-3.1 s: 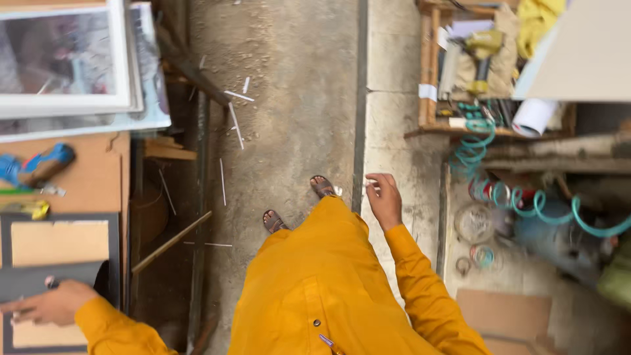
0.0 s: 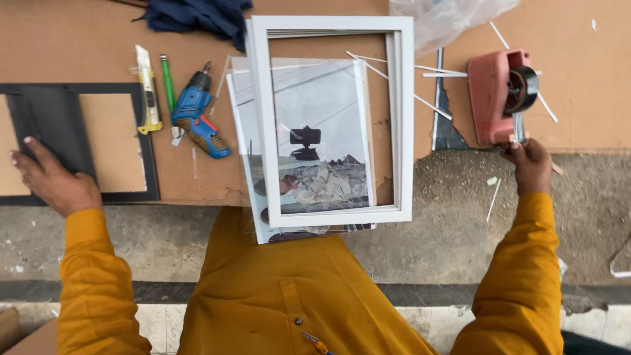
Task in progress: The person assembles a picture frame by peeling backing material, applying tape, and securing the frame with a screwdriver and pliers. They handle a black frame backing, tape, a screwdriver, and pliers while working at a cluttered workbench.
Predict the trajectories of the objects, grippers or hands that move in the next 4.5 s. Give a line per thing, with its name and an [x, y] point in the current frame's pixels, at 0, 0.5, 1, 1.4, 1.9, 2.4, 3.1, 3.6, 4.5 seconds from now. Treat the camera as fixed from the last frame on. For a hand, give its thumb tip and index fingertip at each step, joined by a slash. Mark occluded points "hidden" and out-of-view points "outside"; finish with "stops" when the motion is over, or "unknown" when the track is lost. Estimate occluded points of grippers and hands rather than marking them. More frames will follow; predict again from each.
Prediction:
black picture frame with black backing flaps: [59, 144] [58, 135] [56, 136] [47, 138] [52, 136] [57, 135] [42, 139] [41, 136] [50, 136]
piece of dark tape: [519, 128] [362, 110] outside [11, 139] [27, 136] [43, 134] outside outside [55, 132]
left hand: [72, 170]/[24, 130] [82, 161]/[20, 130] [86, 152]/[48, 135] [87, 154]/[53, 132] [94, 154]/[52, 130] [100, 156]/[55, 133] [21, 162]/outside [63, 144]/[25, 133] [99, 154]/[52, 127]
right hand: [512, 135]/[509, 134] [415, 103]/[411, 101] [32, 128]/[43, 111] [58, 130]/[64, 109] [88, 131]/[105, 94] [88, 130]/[131, 82] [121, 123]/[144, 116] [74, 147]/[63, 122] [73, 127]/[97, 109]

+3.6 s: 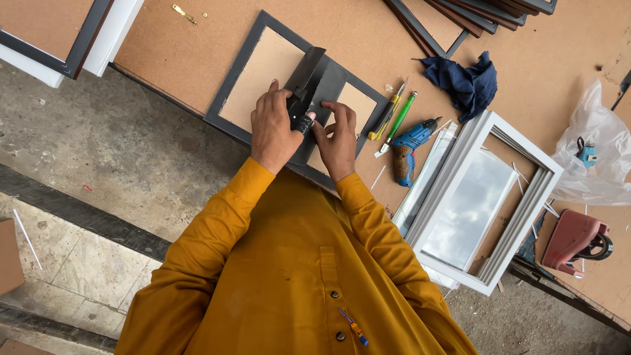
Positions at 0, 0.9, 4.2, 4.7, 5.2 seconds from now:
piece of dark tape: [276, 79] [314, 105] hidden hidden [307, 107]
piece of dark tape: hidden hidden [577, 273] [572, 273] [496, 222]
left hand: [312, 117]/[289, 91] [315, 135]/[308, 98] unknown
right hand: [313, 123]/[325, 102] [319, 106]/[336, 101] [577, 278]/[568, 277] [568, 275]/[564, 275] [549, 254]/[553, 258]

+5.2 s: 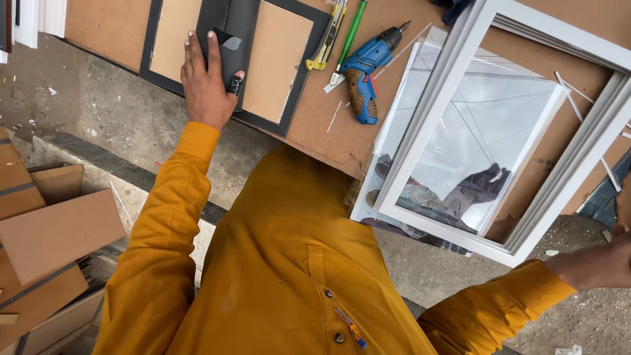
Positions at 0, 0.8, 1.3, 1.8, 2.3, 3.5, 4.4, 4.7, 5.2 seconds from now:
black picture frame with black backing flaps: [235, 49] [245, 41] [244, 43] [244, 46] [247, 47] [245, 45] [251, 45] stops
piece of dark tape: [535, 166] [218, 28] [220, 31] [224, 32] [229, 29] [225, 35] [227, 40] stops
left hand: [243, 72]/[210, 27] [264, 88]/[223, 30] [267, 74]/[230, 32] [266, 81]/[227, 33] [250, 28]/[214, 2] [241, 16]/[210, 3] [195, 126]/[201, 122] [234, 173]/[238, 167] [233, 184]/[241, 178]
right hand: [621, 203]/[629, 210] [241, 20]/[258, 8] [244, 27]/[262, 19] [242, 39]/[272, 26] [248, 41]/[276, 29] [270, 34]/[281, 45] [333, 155]/[340, 152] [329, 159]/[339, 154] [379, 92]/[394, 79]

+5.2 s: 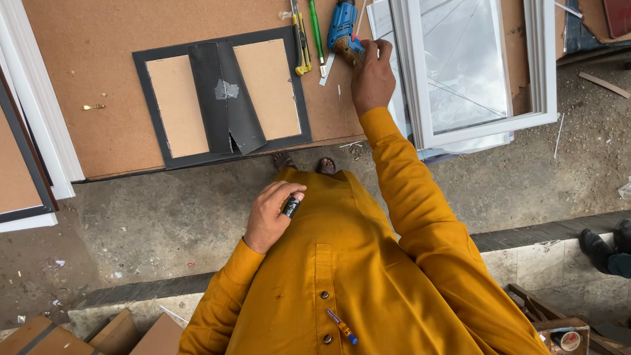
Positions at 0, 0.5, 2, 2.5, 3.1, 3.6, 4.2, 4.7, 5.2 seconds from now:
black picture frame with black backing flaps: [222, 97] [222, 97] [222, 97] [222, 97] [222, 97] [222, 97] [236, 93] [251, 93] [193, 81]
flathead screwdriver: hidden hidden outside hidden hidden [411, 208] [327, 96] [321, 93] [277, 96]
left hand: [301, 195]/[303, 188] [329, 217]/[335, 209] [397, 299]/[399, 291] [395, 289]/[394, 274] [375, 259]/[373, 248] [261, 181]/[261, 169] [162, 149]/[148, 140] [170, 117]/[160, 112] [97, 63]/[68, 67]
right hand: [357, 62]/[364, 43] [374, 221]/[377, 215] outside outside outside [403, 214]/[407, 211] [322, 114]/[323, 110] [316, 111]/[316, 106] [275, 121]/[274, 115]

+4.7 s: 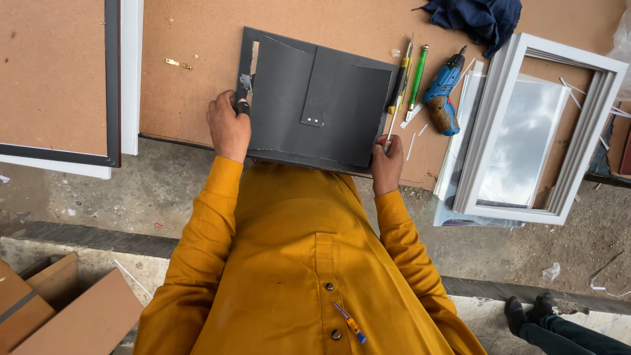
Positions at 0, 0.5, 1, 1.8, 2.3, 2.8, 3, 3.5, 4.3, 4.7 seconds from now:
black picture frame with black backing flaps: [317, 102] [273, 72] [268, 90] [291, 95] [289, 96] [289, 97] [289, 98] [291, 97] [290, 95] [279, 95]
flathead screwdriver: [389, 133] [352, 122] [344, 131] [342, 130] [354, 134] [351, 134] [353, 135] [353, 136] [396, 87] [362, 97]
left hand: [239, 100]/[229, 90] [209, 29]/[172, 18] [320, 159]/[312, 132] [310, 158]/[312, 136] [309, 156]/[313, 135] [310, 157]/[317, 132] [310, 156]/[317, 131] [310, 157]/[318, 132] [310, 158]/[317, 133] [330, 154]/[321, 120]
right hand: [378, 147]/[380, 143] [341, 143]/[342, 137] [356, 150]/[349, 131] [362, 141]/[348, 128] [357, 145]/[352, 130] [360, 149]/[353, 132] [360, 150]/[354, 133] [363, 144]/[353, 132] [394, 104]/[386, 92] [371, 115]/[366, 99]

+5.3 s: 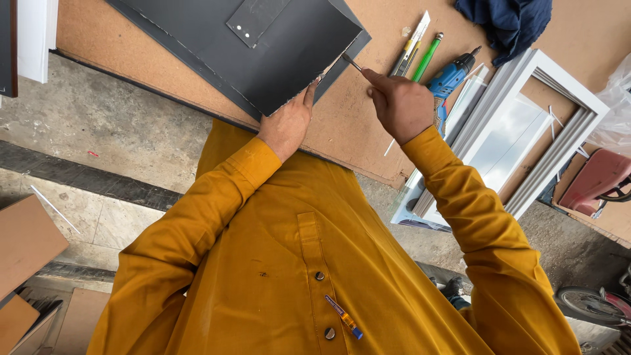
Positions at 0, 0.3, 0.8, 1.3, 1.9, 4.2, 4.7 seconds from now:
black picture frame with black backing flaps: [246, 35] [244, 36] [235, 29] [233, 24] [230, 13] [251, 35] [293, 50]
flathead screwdriver: [360, 69] [362, 76] [352, 66] [352, 70] [348, 64] [323, 93] [318, 91]
right hand: [372, 90]/[366, 70] [369, 91]/[363, 69] [352, 86]/[351, 64] [355, 84]/[354, 63] [352, 84]/[351, 55] [302, 109]/[311, 102] [294, 87]/[292, 99]

